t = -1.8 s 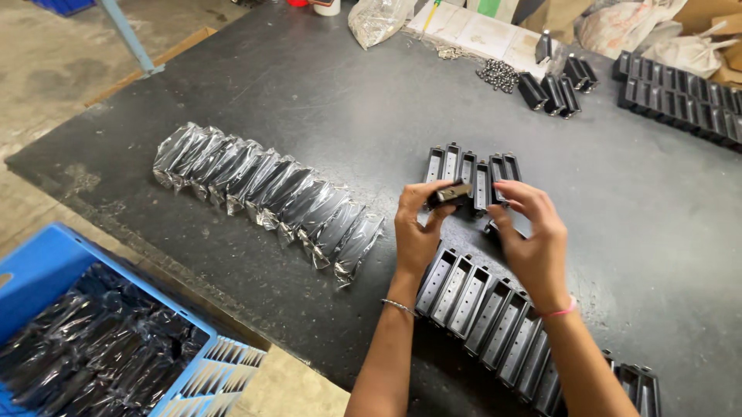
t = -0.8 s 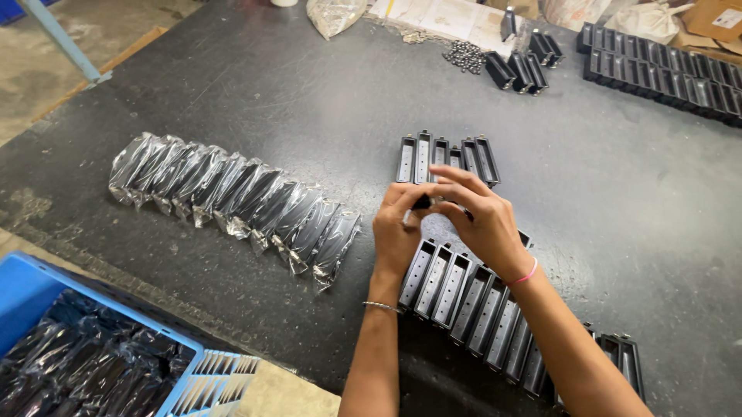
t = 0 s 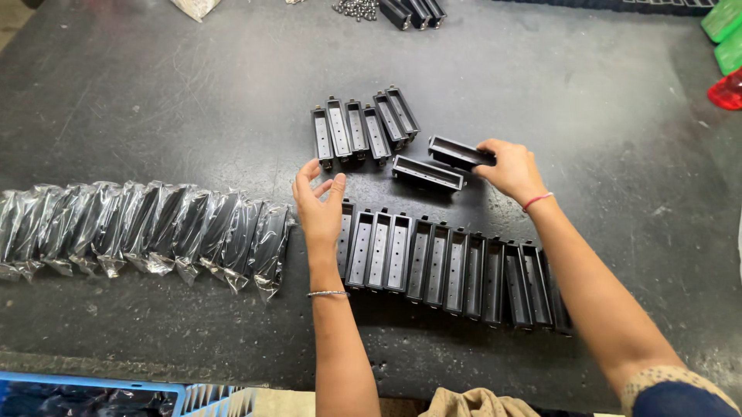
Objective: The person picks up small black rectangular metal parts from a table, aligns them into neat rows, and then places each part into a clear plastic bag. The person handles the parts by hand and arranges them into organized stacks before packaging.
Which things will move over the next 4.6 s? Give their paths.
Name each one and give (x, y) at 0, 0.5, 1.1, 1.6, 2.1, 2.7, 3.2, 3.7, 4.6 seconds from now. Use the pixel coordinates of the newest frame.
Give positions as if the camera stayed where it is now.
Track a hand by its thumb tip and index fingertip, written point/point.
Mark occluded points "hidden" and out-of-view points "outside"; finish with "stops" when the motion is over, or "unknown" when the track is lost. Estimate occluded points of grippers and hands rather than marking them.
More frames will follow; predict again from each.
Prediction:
black rectangular part: (461, 154) (434, 159) (455, 155) (435, 110) (433, 116) stops
black rectangular part: (429, 175) (429, 175) (446, 162) (419, 109) stops
three black rectangular parts: (538, 286) (538, 286) (538, 286) (538, 286) (538, 286) (576, 287) (564, 280) (565, 258) (462, 108)
left hand: (342, 176)/(316, 161) (334, 179)/(312, 165) (327, 181)/(312, 169) (328, 182)/(319, 174) (321, 187)/(314, 179) (314, 188)/(308, 182) (343, 170)/(334, 158) (371, 154)/(360, 143) (321, 184)/(314, 175)
right hand: (473, 168)/(476, 149) (454, 163)/(450, 146) (460, 160)/(461, 152) (421, 112)/(430, 107) (478, 157)/(480, 161) (538, 294)/(566, 281) (518, 298)/(533, 286) (527, 275)/(527, 267) (449, 105)/(462, 103)

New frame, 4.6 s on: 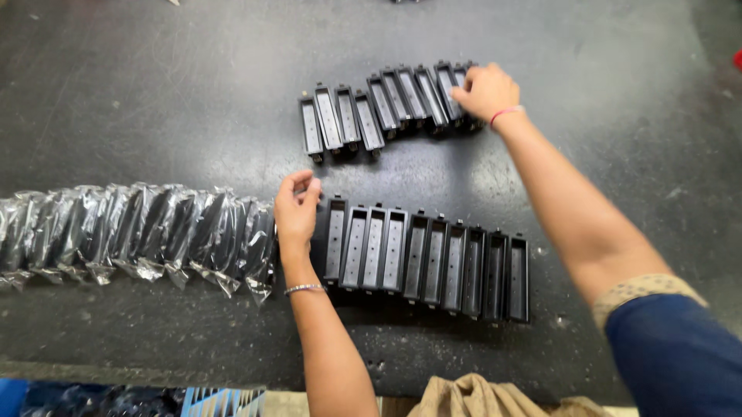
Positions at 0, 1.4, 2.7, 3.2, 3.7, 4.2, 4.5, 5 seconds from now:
pair of black rectangular parts: (507, 278) (491, 259) (516, 236) (524, 116) (496, 91) (503, 93) stops
black rectangular part: (456, 268) (454, 273) (470, 275) (470, 275) (470, 275) (470, 275) (470, 275) (519, 236)
black rectangular part: (474, 272) (473, 267) (492, 264) (492, 264) (492, 264) (497, 266) (555, 223) (568, 225)
right hand: (449, 88)/(464, 86) (463, 274)/(488, 240) (514, 257)/(525, 251) (519, 118)/(527, 115) (479, 84)/(489, 81) (506, 273)/(514, 266) (546, 247)/(560, 239) (516, 265)/(527, 263)

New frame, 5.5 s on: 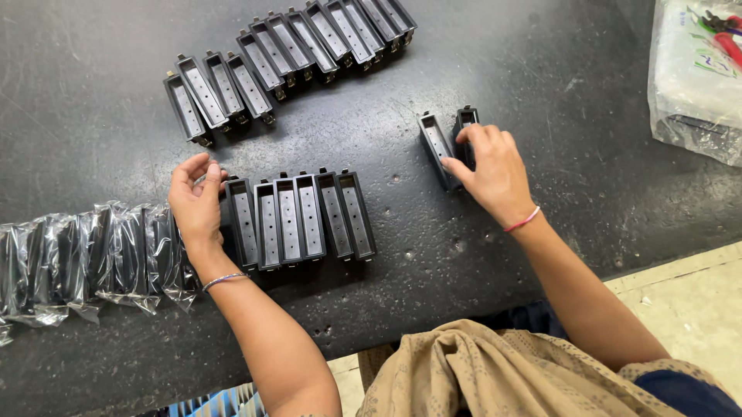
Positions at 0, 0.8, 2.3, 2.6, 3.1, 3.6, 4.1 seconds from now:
pair of black rectangular parts: (390, 17) (390, 17) outside (397, 9) (389, 11) stops
black rectangular part: (439, 152) (425, 2) outside outside (410, 2) stops
black rectangular part: (467, 137) outside outside outside outside stops
five black rectangular parts: (289, 220) (289, 220) (289, 220) (289, 220) (289, 220) (294, 218) (338, 196)
black rectangular part: (357, 214) (357, 214) (357, 214) (357, 214) (357, 214) (359, 212) (397, 183)
left hand: (216, 161)/(206, 151) (222, 160)/(211, 147) (231, 157)/(218, 146) (236, 155)/(221, 144) (233, 156)/(222, 146) (250, 199)/(220, 183) (314, 186)/(272, 166)
right hand: (448, 160)/(463, 143) outside outside (398, 2)/outside (434, 196)/(427, 180) (358, 211)/(360, 184) (375, 177)/(374, 164)

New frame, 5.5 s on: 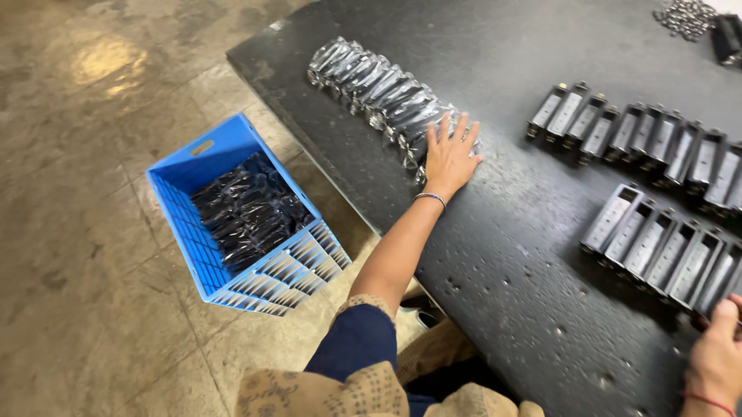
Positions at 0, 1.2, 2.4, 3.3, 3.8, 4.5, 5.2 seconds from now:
right hand: (730, 302)/(723, 292) (709, 297)/(710, 291) outside outside outside outside outside

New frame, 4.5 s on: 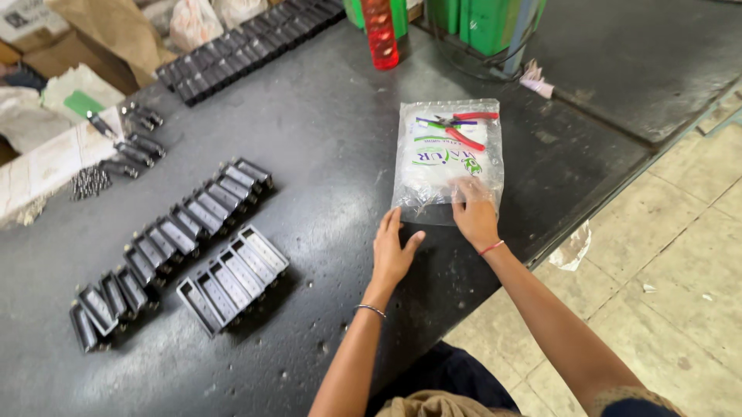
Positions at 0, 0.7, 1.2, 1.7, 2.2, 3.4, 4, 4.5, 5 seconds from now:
pack of plastic bags: (450, 160) (448, 156) (445, 166) (422, 179) stops
small clear plastic bag: hidden hidden (404, 285) (381, 294) (325, 338) (333, 380) (341, 392) (323, 386) (307, 385)
left hand: (422, 232)/(398, 206) (453, 218)/(439, 193) (444, 236)/(433, 199) (348, 401)/(334, 304) (278, 366)/(273, 346) (299, 359)/(306, 374) (289, 353)/(308, 360) (278, 368)/(292, 377) (245, 351)/(258, 365)
right hand: (455, 190)/(451, 181) (449, 203)/(449, 195) (449, 306)/(442, 297) (400, 277)/(400, 273) (359, 303)/(366, 295) (320, 346)/(330, 350) (323, 341)/(324, 346) (320, 327)/(333, 342) (336, 335)/(331, 351)

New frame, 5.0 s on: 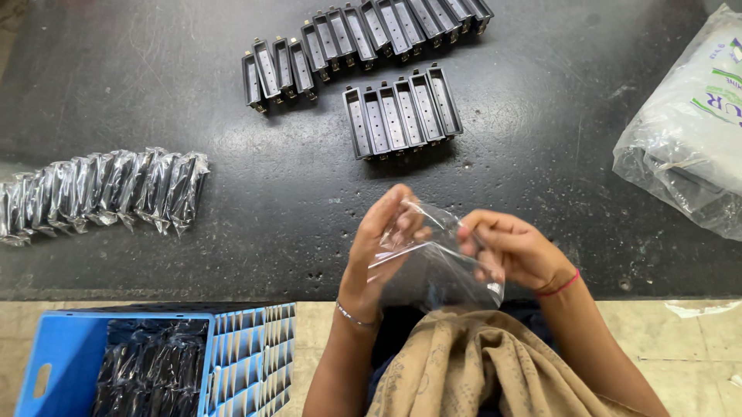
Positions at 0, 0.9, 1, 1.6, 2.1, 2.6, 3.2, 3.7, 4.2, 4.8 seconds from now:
black rectangular part: (444, 102) (444, 102) (444, 102) (444, 102) (444, 102) (455, 115) (451, 253) (417, 217) (406, 224) (398, 231)
small clear plastic bag: (435, 255) (499, 218) (489, 221) (358, 226) (349, 224) (343, 218) (367, 224) (407, 216) (409, 226) (409, 231)
left hand: (396, 190)/(403, 209) (465, 269)/(468, 275) (423, 244)/(427, 235) (314, 219)/(294, 209) (392, 240)/(373, 203) (386, 219)/(380, 198) (407, 222)/(401, 199) (448, 245)/(440, 215) (442, 278)/(441, 247) (457, 285)/(455, 248)
right hand: (484, 230)/(469, 240) (444, 236)/(482, 155) (435, 247)/(465, 165) (401, 274)/(391, 220) (411, 254)/(400, 225) (456, 151)/(468, 133) (493, 264)/(492, 257) (447, 251)/(444, 245) (440, 246)/(434, 233) (443, 264)/(431, 249)

